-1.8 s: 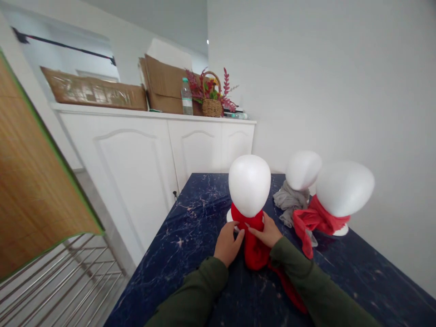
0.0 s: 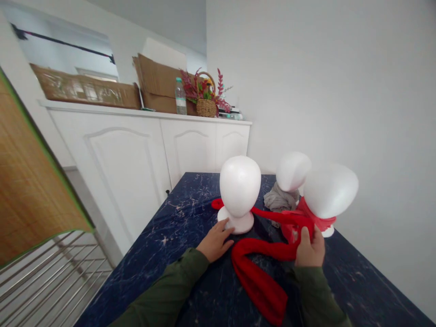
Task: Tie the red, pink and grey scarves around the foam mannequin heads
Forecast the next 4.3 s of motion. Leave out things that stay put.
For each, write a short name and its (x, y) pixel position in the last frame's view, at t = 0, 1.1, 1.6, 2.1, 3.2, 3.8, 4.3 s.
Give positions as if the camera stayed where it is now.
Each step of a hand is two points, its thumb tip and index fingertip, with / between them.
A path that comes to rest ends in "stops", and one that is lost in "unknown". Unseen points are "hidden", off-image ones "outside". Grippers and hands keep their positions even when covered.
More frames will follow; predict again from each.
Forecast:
white foam mannequin head: (240, 190) (240, 190) (240, 190) (239, 190) (181, 169) stops
red scarf: (267, 247) (197, 228) (202, 236) (205, 230) stops
left hand: (230, 242)/(235, 229) (197, 177)/(200, 178) (205, 201)/(201, 193) (238, 229)/(230, 202) (188, 193)/(177, 187) (190, 196)/(174, 188) (188, 209)/(172, 200)
right hand: (304, 228)/(306, 223) (191, 297)/(200, 254) (219, 288)/(208, 277) (243, 240)/(247, 223) (242, 246)/(244, 228) (240, 245)/(242, 226) (242, 240)/(242, 226)

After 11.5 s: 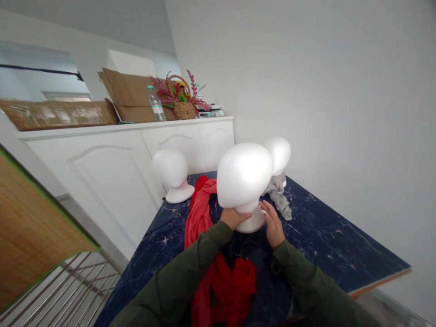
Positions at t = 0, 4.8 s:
white foam mannequin head: (244, 182) (156, 195)
white foam mannequin head: (278, 156) (234, 190)
grey scarf: (278, 193) (255, 238)
left hand: (250, 214)/(241, 199) (237, 224)/(231, 206)
right hand: (266, 214)/(263, 202) (261, 216)/(259, 217)

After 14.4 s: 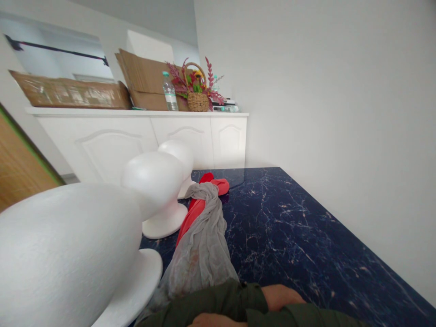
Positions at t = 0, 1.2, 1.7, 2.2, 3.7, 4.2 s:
white foam mannequin head: (68, 259) (68, 259) (60, 267) (246, 182) (258, 194) (258, 194)
grey scarf: (203, 245) (203, 245) (203, 245) (203, 245) (200, 265) (199, 251)

